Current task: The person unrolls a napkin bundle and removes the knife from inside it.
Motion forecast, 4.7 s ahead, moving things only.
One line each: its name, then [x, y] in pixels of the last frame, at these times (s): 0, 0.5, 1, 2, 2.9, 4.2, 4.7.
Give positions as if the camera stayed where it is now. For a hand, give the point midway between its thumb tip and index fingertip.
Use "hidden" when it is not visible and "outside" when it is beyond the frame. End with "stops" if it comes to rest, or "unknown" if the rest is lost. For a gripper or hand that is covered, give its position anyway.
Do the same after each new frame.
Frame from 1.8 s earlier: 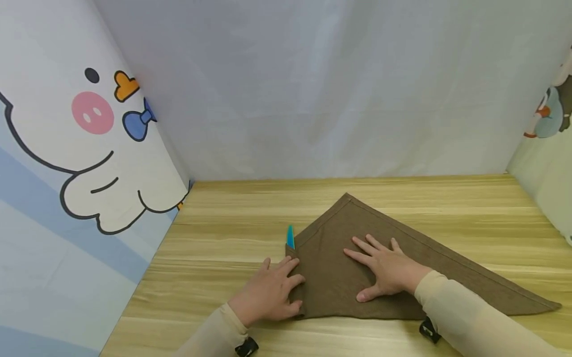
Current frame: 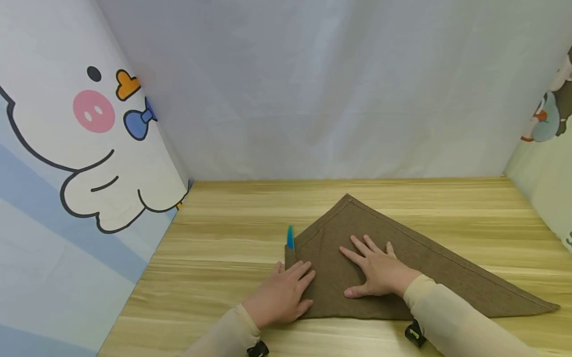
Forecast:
iridescent table knife: [290, 241] [289, 242] [284, 247] [278, 253] [268, 259] [265, 261] [257, 262]
left hand: [310, 280] [304, 280] [296, 279] [279, 285] [270, 290] [266, 291] [263, 294]

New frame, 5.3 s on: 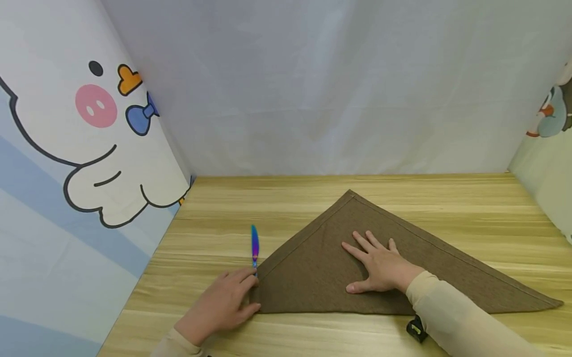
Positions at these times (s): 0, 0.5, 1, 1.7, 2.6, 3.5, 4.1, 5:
iridescent table knife: [255, 260] [255, 257] [255, 259] [248, 260] [237, 264] [237, 265] [237, 264] hidden
left hand: [259, 287] [270, 282] [261, 280] [249, 282] [245, 285] [232, 280] [238, 275] unknown

